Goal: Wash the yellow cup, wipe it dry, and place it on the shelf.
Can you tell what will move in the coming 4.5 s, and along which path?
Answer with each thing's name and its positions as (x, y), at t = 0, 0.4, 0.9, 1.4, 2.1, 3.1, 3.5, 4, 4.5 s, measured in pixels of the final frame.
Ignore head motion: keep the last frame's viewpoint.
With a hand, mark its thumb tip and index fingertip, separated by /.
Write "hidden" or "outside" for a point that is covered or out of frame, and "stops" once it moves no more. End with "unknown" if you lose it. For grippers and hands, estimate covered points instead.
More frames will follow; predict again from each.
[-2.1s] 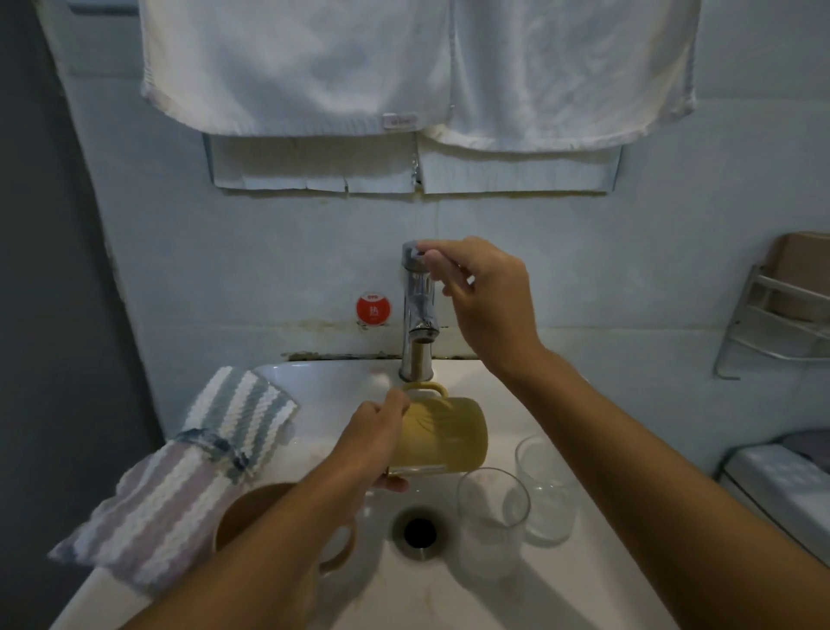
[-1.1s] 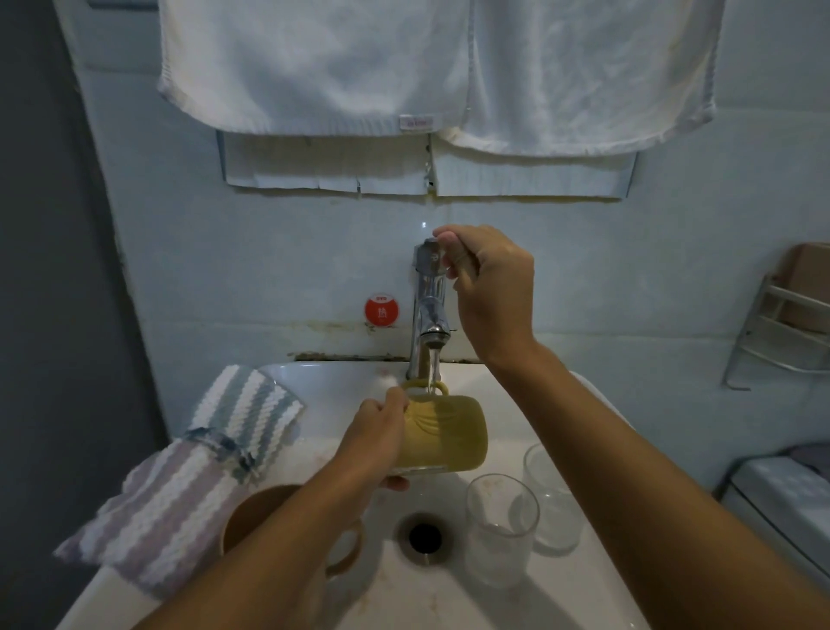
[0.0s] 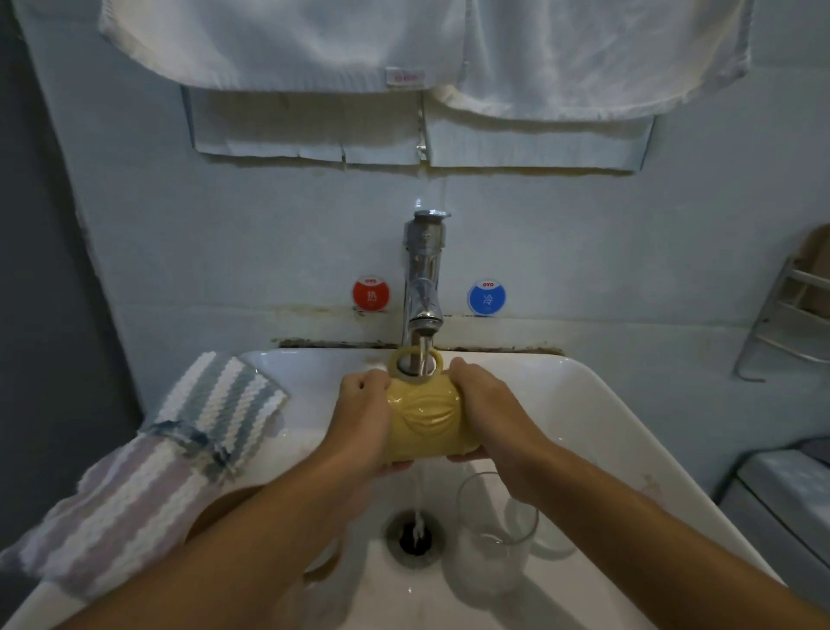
yellow cup: (421, 416) (423, 419) (426, 425) (433, 426) (435, 425) (436, 427) (423, 432) (418, 431) (411, 431)
left hand: (380, 371)/(388, 377) (405, 373)/(401, 394) (412, 382)/(404, 388) (413, 384)/(407, 389) (397, 377)/(410, 386) (413, 380)/(407, 382) (376, 383)/(392, 393) (387, 382)/(381, 391) (368, 376)/(373, 392)
right hand: (461, 358)/(441, 380) (429, 373)/(434, 385) (432, 377)/(437, 384) (445, 379)/(446, 385) (454, 379)/(450, 390) (446, 379)/(448, 385) (446, 383)/(435, 394) (446, 380)/(428, 392) (430, 379)/(419, 393)

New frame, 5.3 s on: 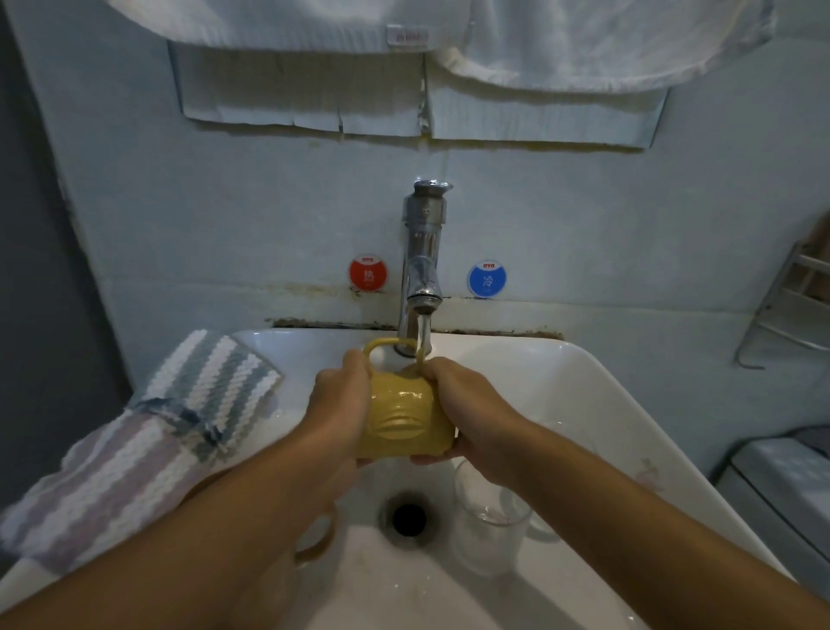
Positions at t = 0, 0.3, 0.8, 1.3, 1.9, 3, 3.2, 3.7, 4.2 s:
yellow cup: (402, 416) (403, 412) (403, 413) (415, 408) (407, 412) (410, 400) (407, 390) (412, 397) (409, 404)
left hand: (359, 357)/(372, 377) (362, 350)/(372, 372) (347, 356)/(370, 378) (365, 358)/(386, 379) (351, 363)/(378, 393) (357, 345)/(364, 359) (352, 339)/(365, 354) (416, 365)/(390, 352) (378, 353)/(377, 360)
right hand: (422, 361)/(404, 375) (404, 360)/(401, 365) (423, 369)/(413, 375) (443, 352)/(428, 368) (434, 354)/(414, 369) (430, 346)/(412, 362) (429, 355)/(420, 366) (408, 364)/(418, 359) (394, 378)/(411, 367)

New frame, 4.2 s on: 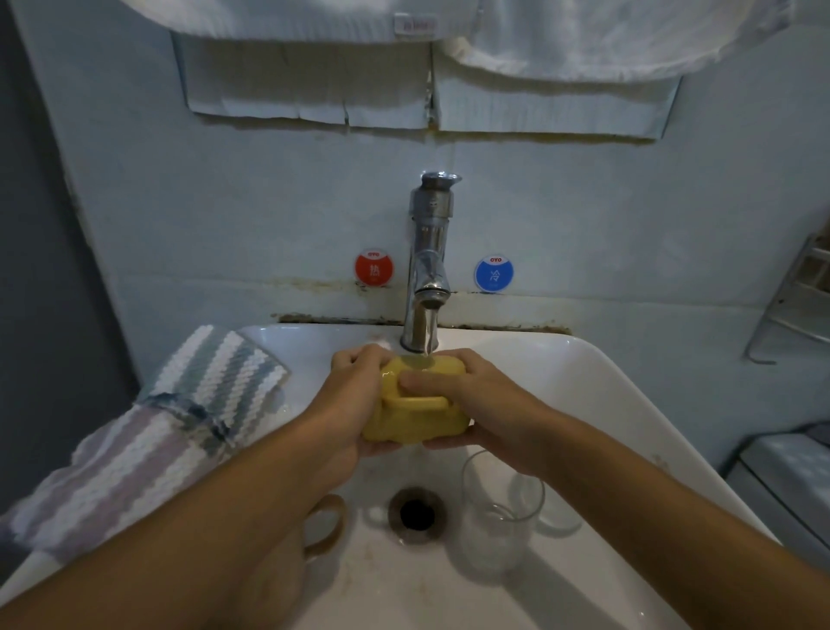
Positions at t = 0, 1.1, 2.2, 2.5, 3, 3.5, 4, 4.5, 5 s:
yellow cup: (416, 399) (417, 396) (414, 397) (419, 395) (419, 392) (431, 394) (421, 385) (393, 375) (419, 381)
left hand: (384, 348)/(384, 355) (409, 354)/(391, 351) (394, 344)/(386, 351) (398, 344)/(387, 349) (415, 350)/(395, 334) (437, 360)/(420, 333) (442, 358)/(401, 328) (380, 321)/(365, 337) (375, 330)/(385, 328)
right hand: (401, 373)/(418, 362) (427, 353)/(423, 356) (422, 355)/(420, 362) (439, 354)/(430, 361) (436, 347)/(424, 350) (455, 352)/(445, 360) (441, 341)/(435, 347) (425, 372)/(418, 328) (440, 335)/(435, 357)

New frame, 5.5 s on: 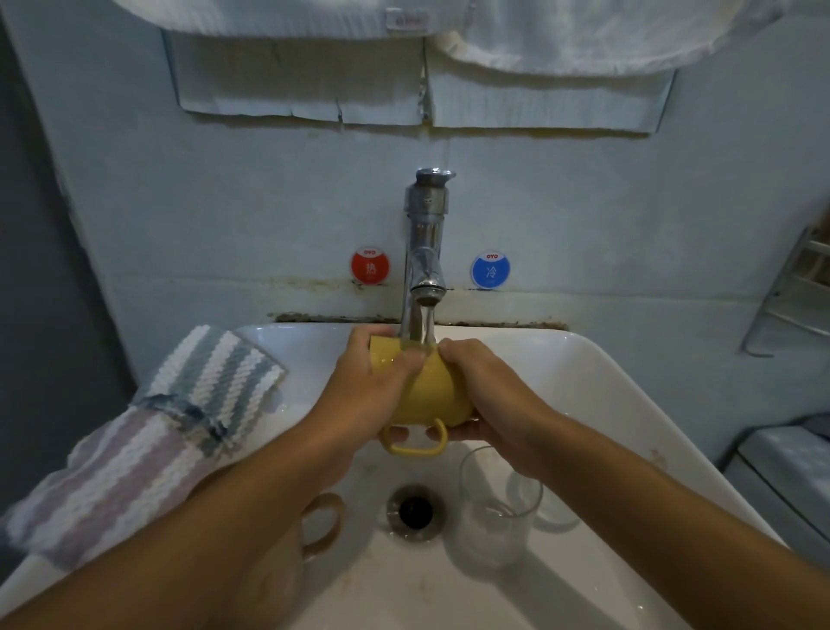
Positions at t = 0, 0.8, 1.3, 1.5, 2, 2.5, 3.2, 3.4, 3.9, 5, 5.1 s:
yellow cup: (420, 383) (416, 380) (424, 384) (427, 388) (417, 390) (411, 392) (408, 392) (404, 390) (402, 392) (405, 384) (406, 380)
left hand: (429, 346)/(403, 323) (418, 341)/(381, 341) (425, 354)/(391, 336) (398, 345)/(391, 333) (427, 352)/(385, 332) (405, 345)/(379, 335) (335, 341)/(359, 358) (329, 342)/(367, 345) (383, 332)/(379, 330) (364, 327)/(366, 341) (372, 329)/(370, 337)
right hand: (440, 342)/(433, 352) (431, 341)/(429, 345) (444, 353)/(440, 350) (448, 361)/(438, 353) (430, 342)/(430, 351) (420, 348)/(422, 351) (443, 339)/(427, 355) (442, 347)/(426, 361) (424, 346)/(419, 352) (430, 345)/(427, 356) (436, 340)/(435, 345)

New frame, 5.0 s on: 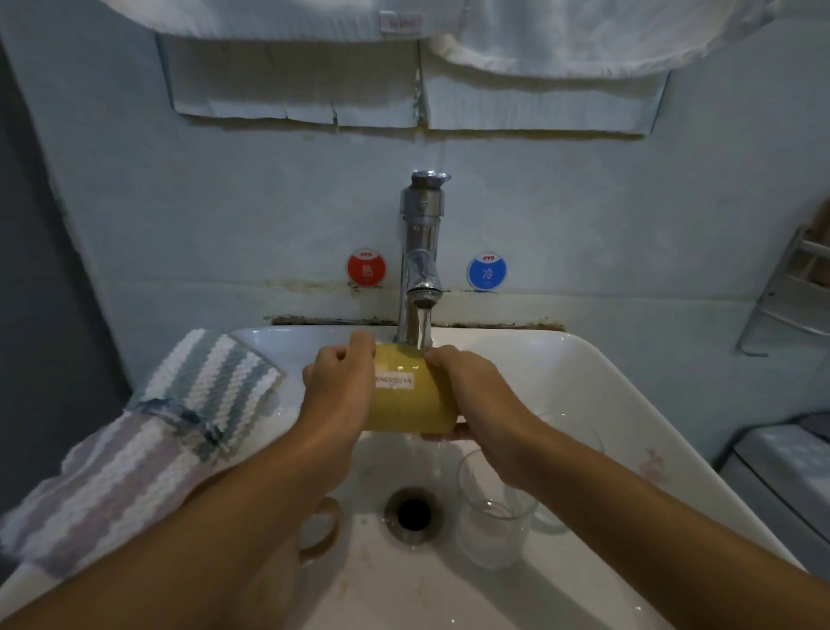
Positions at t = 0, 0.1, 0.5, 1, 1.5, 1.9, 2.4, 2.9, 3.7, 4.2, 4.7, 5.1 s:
yellow cup: (402, 387) (403, 383) (408, 389) (412, 396) (427, 392) (418, 402) (418, 406) (403, 409) (406, 409) (410, 409) (431, 411) (422, 408)
left hand: (360, 330)/(363, 344) (369, 331)/(366, 340) (373, 336)/(376, 347) (376, 338)/(397, 341) (394, 343)/(403, 332) (397, 348)/(402, 337) (380, 357)/(396, 375) (365, 347)/(381, 354) (368, 335)/(385, 340) (398, 349)/(400, 350) (414, 365)/(426, 361) (390, 363)/(410, 358)
right hand: (426, 347)/(424, 358) (433, 343)/(432, 347) (435, 335)/(432, 346) (437, 337)/(434, 343) (452, 333)/(451, 336) (434, 342)/(432, 348) (442, 338)/(422, 321) (420, 349)/(409, 336) (430, 354)/(408, 348) (437, 349)/(411, 357) (458, 345)/(432, 354) (455, 339)/(436, 360)

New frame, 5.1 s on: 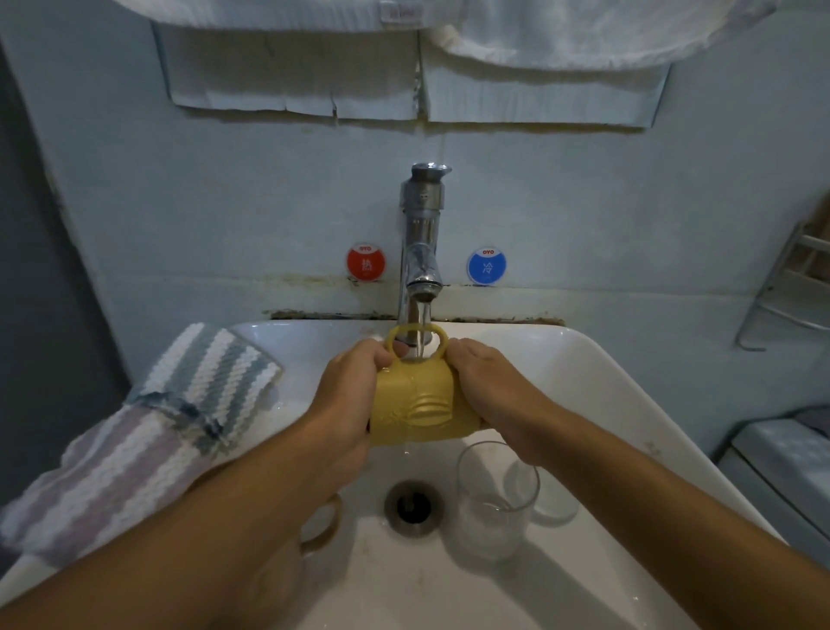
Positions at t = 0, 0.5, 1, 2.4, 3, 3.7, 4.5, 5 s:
yellow cup: (421, 401) (422, 392) (408, 395) (411, 384) (402, 381) (412, 384) (419, 377) (419, 382)
left hand: (390, 357)/(409, 351) (387, 344)/(399, 354) (379, 342)/(392, 358) (358, 357)/(383, 371) (365, 337)/(388, 351) (378, 336)/(405, 348) (381, 322)/(387, 325) (425, 412)/(427, 339)
right hand: (455, 333)/(436, 354) (441, 330)/(429, 337) (427, 339)/(417, 339) (457, 315)/(429, 352) (439, 318)/(424, 353) (440, 334)/(432, 351) (452, 323)/(438, 339) (448, 324)/(436, 344)

